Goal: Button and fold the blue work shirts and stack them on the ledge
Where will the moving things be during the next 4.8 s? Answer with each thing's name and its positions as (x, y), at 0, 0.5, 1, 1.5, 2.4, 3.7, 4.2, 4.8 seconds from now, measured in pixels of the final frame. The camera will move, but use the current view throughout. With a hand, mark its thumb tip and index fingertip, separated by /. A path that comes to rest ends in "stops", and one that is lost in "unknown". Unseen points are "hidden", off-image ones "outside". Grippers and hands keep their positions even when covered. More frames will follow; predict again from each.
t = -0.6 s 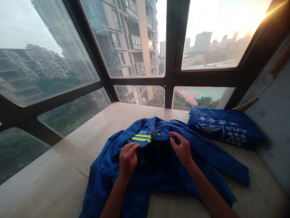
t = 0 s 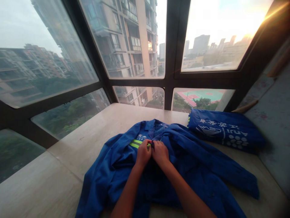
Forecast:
blue work shirt with yellow stripes: (155, 163) (156, 163) (156, 163) (156, 163) (152, 166) (109, 132) (97, 146) (97, 146)
blue work shirt with yellow stripes: (224, 128) (224, 128) (224, 128) (224, 128) (224, 128) (224, 128) (224, 122) (178, 171)
left hand: (150, 148)/(153, 143) (150, 150)/(153, 147) (150, 150)/(154, 150) (151, 150)/(154, 150) (117, 134)/(119, 133) (124, 143)/(124, 139) (145, 159)/(147, 153) (146, 162)/(149, 160)
right hand: (154, 147)/(153, 144) (156, 149)/(153, 148) (156, 148)/(154, 148) (155, 148)/(155, 148) (173, 120)/(169, 121) (211, 145)/(205, 139) (232, 115)/(226, 111) (184, 129)/(183, 127)

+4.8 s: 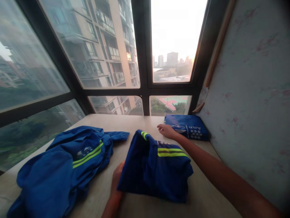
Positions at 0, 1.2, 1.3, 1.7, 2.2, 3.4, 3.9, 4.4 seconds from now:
blue work shirt with yellow stripes: (156, 170) (153, 160) (151, 161) (152, 162) (151, 162) (152, 172) (155, 173) (152, 175)
left hand: (127, 171)/(130, 168) (123, 171)/(128, 163) (123, 171)/(128, 163) (125, 169)/(127, 164) (128, 167)/(126, 161) outside/(144, 203) (130, 184)/(136, 171) (109, 176)/(108, 166)
right hand: (157, 131)/(156, 130) (162, 122)/(161, 124) (162, 129)/(161, 129) (158, 154)/(157, 151) (159, 200)/(154, 199) (160, 158)/(162, 153) (169, 154)/(166, 151) (188, 150)/(188, 143)

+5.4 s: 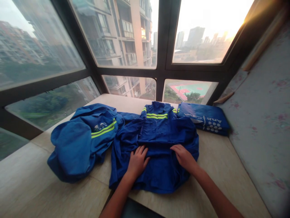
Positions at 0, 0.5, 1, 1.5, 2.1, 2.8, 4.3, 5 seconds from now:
blue work shirt with yellow stripes: (156, 147) (157, 151) (157, 152) (158, 152) (158, 152) (158, 153) stops
left hand: (147, 157)/(149, 149) (150, 171)/(155, 164) (152, 183)/(155, 183) (157, 184)/(159, 180) (154, 182)/(159, 182) (151, 187)/(157, 185) (155, 166)/(159, 167) (156, 167)/(160, 166)
right hand: (178, 153)/(169, 149) (202, 165)/(198, 159) (162, 189)/(157, 188) (162, 181)/(158, 182) (163, 181)/(157, 182) (185, 166)/(183, 159) (162, 166)/(159, 164) (162, 164)/(159, 163)

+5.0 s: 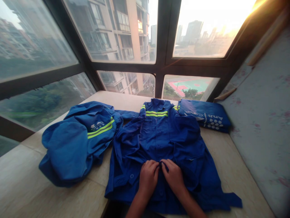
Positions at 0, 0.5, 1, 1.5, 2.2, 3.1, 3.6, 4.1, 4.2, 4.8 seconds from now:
blue work shirt with yellow stripes: (159, 154) (159, 155) (160, 158) (159, 156) (159, 156) (160, 157) (160, 157) (162, 158) (162, 159) (160, 156)
left hand: (157, 167)/(161, 165) (151, 169)/(157, 168) (150, 171)/(157, 165) (159, 157)/(161, 153) (158, 155)/(161, 155) (158, 155)/(161, 154) (157, 155)/(160, 156) (149, 159)/(154, 155) (145, 161)/(152, 156) (160, 142)/(161, 137)
right hand: (164, 163)/(160, 162) (172, 159)/(169, 157) (177, 157)/(173, 150) (165, 155)/(161, 155) (164, 154)/(160, 154) (165, 154)/(161, 153) (165, 155)/(160, 153) (182, 145)/(180, 143) (185, 145)/(183, 142) (163, 139)/(161, 138)

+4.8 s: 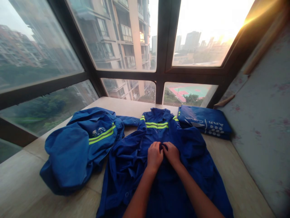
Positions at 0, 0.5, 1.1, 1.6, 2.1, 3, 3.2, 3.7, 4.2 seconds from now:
left hand: (160, 149)/(162, 144) (159, 146)/(162, 145) (158, 145)/(161, 145) (158, 145)/(161, 145) (158, 145)/(162, 146) (157, 146)/(160, 145) (152, 144)/(155, 143) (152, 146)/(156, 141) (160, 135)/(160, 130)
right hand: (164, 145)/(162, 145) (164, 146)/(162, 146) (164, 146)/(161, 146) (164, 146)/(162, 146) (164, 147)/(161, 147) (168, 142)/(166, 141) (172, 141)/(170, 140) (167, 135)/(166, 131) (163, 132)/(161, 132)

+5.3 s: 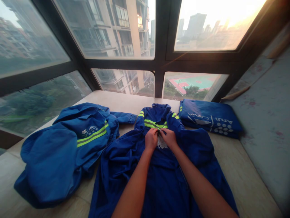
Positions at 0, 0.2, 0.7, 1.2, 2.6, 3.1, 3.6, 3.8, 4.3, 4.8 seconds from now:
blue work shirt with yellow stripes: (159, 163) (159, 163) (160, 163) (154, 169) (111, 135) (68, 143) (70, 146) stops
blue work shirt with yellow stripes: (210, 117) (210, 117) (210, 117) (210, 117) (210, 117) (210, 117) (210, 117) (208, 116) (217, 123) (164, 173)
left hand: (157, 132)/(160, 130) (157, 132)/(160, 130) (151, 131)/(153, 128) unknown
right hand: (161, 131)/(159, 130) (161, 131)/(159, 130) (168, 126)/(165, 126) (215, 111)/(213, 106) (192, 172)/(188, 163) (193, 168)/(188, 161) (208, 132)/(204, 124) (208, 122)/(205, 116) (221, 105)/(219, 98) (168, 130)/(168, 124)

